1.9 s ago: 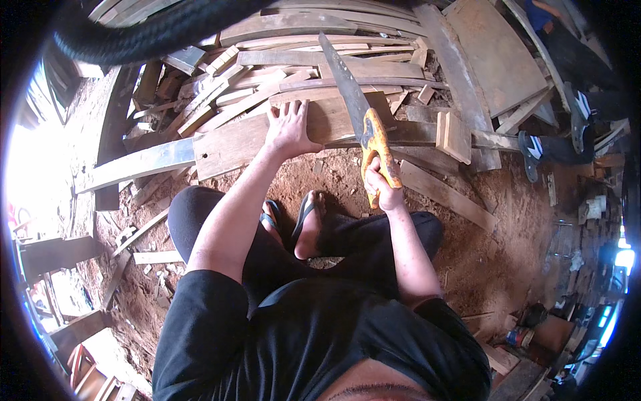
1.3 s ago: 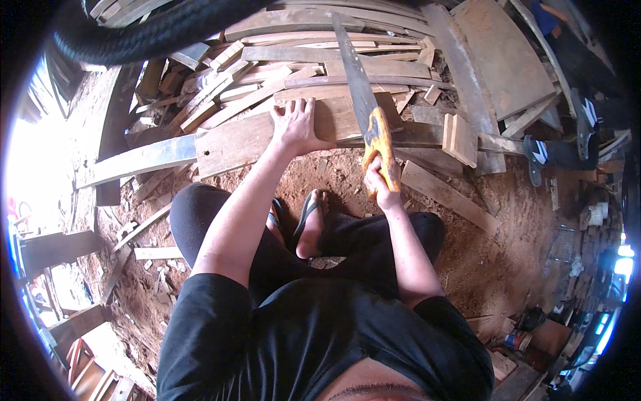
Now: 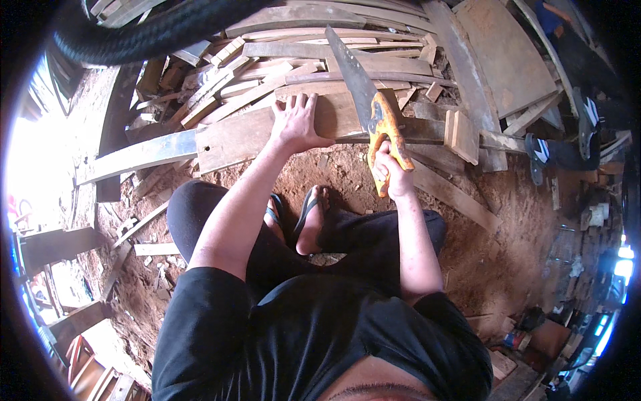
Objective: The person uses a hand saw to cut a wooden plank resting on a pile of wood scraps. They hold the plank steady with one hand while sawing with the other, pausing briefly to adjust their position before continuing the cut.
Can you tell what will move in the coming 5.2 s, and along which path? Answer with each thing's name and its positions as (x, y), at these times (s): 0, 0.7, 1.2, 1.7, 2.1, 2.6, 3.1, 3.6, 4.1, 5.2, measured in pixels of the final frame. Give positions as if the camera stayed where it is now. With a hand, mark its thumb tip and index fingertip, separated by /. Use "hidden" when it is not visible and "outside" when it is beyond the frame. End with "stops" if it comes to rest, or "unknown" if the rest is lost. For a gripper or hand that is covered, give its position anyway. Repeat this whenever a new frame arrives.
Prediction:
hand saw with yellow handle: (371, 108) (367, 101) (381, 146) (369, 108) (375, 139) (369, 105) (375, 139) (369, 106) (378, 131) (380, 145)
left hand: (329, 145)/(313, 92) (328, 143)/(310, 90) (331, 144)/(310, 91) (331, 143)/(311, 91) (330, 148)/(312, 95) (328, 146)/(313, 93) (329, 146)/(312, 93) (329, 145)/(311, 93) (331, 153)/(318, 98) (344, 153)/(329, 97)
right hand: (378, 153)/(382, 159) (371, 145)/(377, 150) (389, 217)/(393, 219) (370, 169)/(373, 169) (371, 214)/(376, 213) (372, 166)/(376, 163) (370, 211)/(379, 214) (372, 166)/(378, 169) (375, 201)/(380, 207) (377, 200)/(383, 208)

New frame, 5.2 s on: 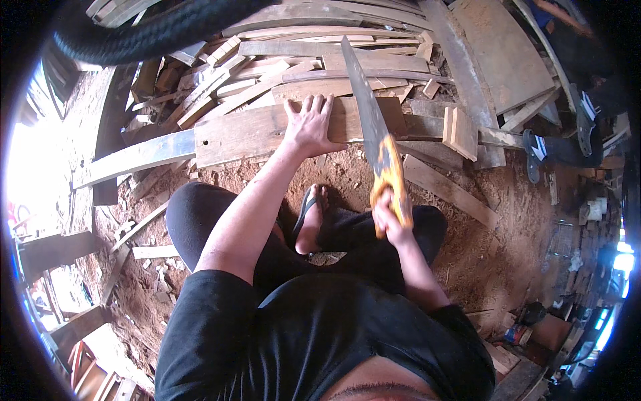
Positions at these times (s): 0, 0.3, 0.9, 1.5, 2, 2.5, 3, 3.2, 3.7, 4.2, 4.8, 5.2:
hand saw with yellow handle: (379, 139) (381, 151) (381, 153) (371, 103) (375, 119) (379, 133) (370, 94) (374, 112) (382, 125) (378, 115) stops
right hand: (376, 195)/(383, 202) (383, 222)/(390, 228) (383, 223)/(391, 229) (375, 156)/(381, 161) (379, 176)/(385, 183) (374, 199)/(383, 205) (370, 136)/(376, 142) (375, 177)/(383, 182) (388, 182)/(391, 183) (376, 176)/(384, 181) (383, 175)/(388, 179) (386, 167)/(391, 172)

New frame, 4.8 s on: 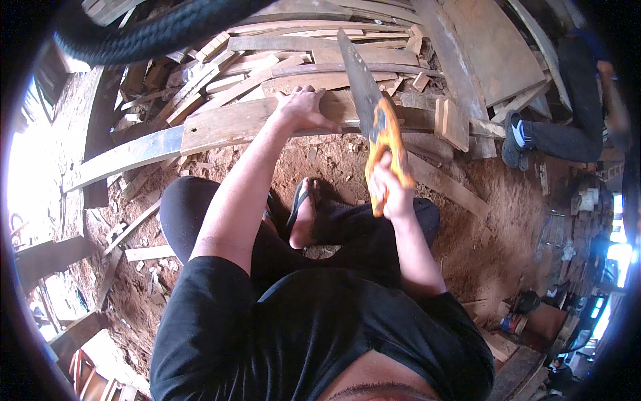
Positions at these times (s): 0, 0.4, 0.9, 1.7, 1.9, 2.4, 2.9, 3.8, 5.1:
hand saw with yellow handle: (374, 113) (373, 110) (371, 109) (371, 107) (371, 119) (363, 101) (390, 76) (378, 112) (382, 111)
right hand: (377, 170)/(382, 173) (380, 162)/(384, 167) (379, 147)/(383, 149) (381, 136)/(385, 143) (380, 160)/(384, 166) (363, 156)/(366, 160) (370, 138)/(379, 144) (384, 187)/(383, 161) outside

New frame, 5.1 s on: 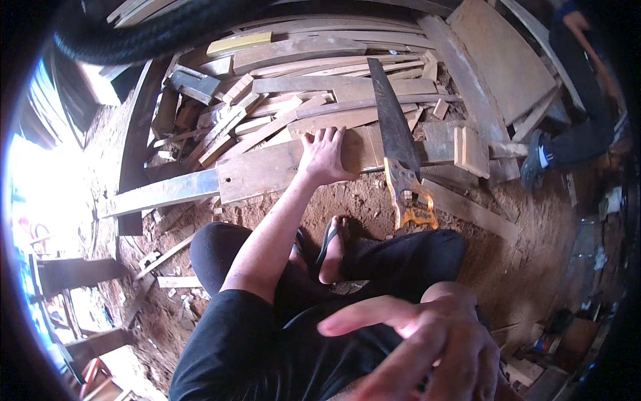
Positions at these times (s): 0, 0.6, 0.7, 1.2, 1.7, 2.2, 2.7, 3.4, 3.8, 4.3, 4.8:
hand saw with yellow handle: (399, 148) (399, 148) (399, 148) (399, 148) (399, 148) (399, 148) (399, 148) (399, 148) (399, 148) (406, 157) (417, 158)
left hand: (353, 176)/(339, 125) (353, 178)/(340, 126) (352, 178)/(339, 126) (352, 178)/(338, 126) (355, 178)/(340, 127) (324, 174)/(319, 134) (251, 265)/(243, 242) unknown
right hand: outside outside (500, 397)/outside (507, 362)/(383, 358) (460, 271)/(443, 218) (428, 268)/(454, 248) (425, 247)/(448, 236) (427, 249)/(450, 236) (432, 246)/(450, 237) (405, 225)/(413, 192) (410, 201)/(412, 199)

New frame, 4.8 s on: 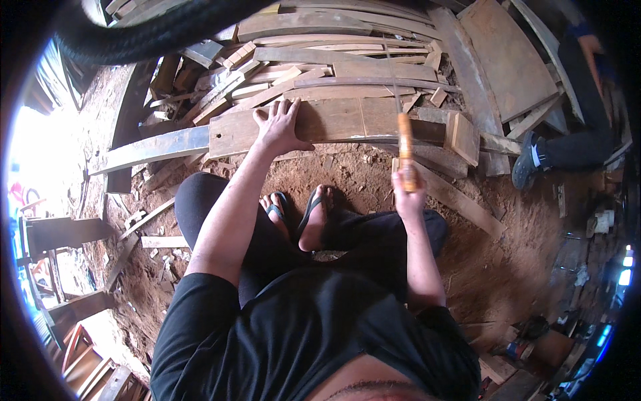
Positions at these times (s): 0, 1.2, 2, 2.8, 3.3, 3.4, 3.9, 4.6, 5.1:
hand saw with yellow handle: (404, 126) (375, 127) (375, 126) (375, 127) (372, 109) (371, 100) (378, 150) stops
left hand: (310, 151)/(297, 97) (313, 149)/(299, 98) (338, 147)/(324, 95) stops
right hand: (395, 175)/(398, 173) (377, 181)/(377, 182) (375, 181)/(378, 187) (375, 180)/(378, 184) (374, 149)/(377, 153) (373, 134)/(375, 137) (379, 213)/(380, 215) stops

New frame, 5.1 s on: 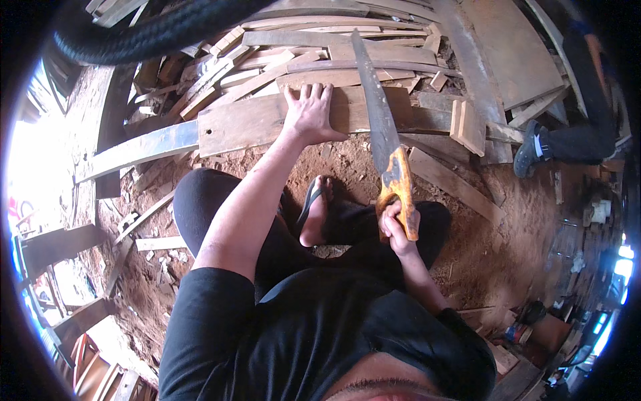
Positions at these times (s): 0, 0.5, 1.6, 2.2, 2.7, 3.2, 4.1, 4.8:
hand saw with yellow handle: (386, 142) (386, 136) (386, 119) (380, 107) (384, 119) (381, 111) (380, 113) (385, 130)
right hand: (385, 212)/(388, 212) (387, 202)/(392, 203) (391, 186)/(394, 183) (381, 167)/(385, 169) (384, 187)/(388, 188) (380, 178)/(383, 178) (380, 176)/(383, 177) (388, 191)/(390, 193)

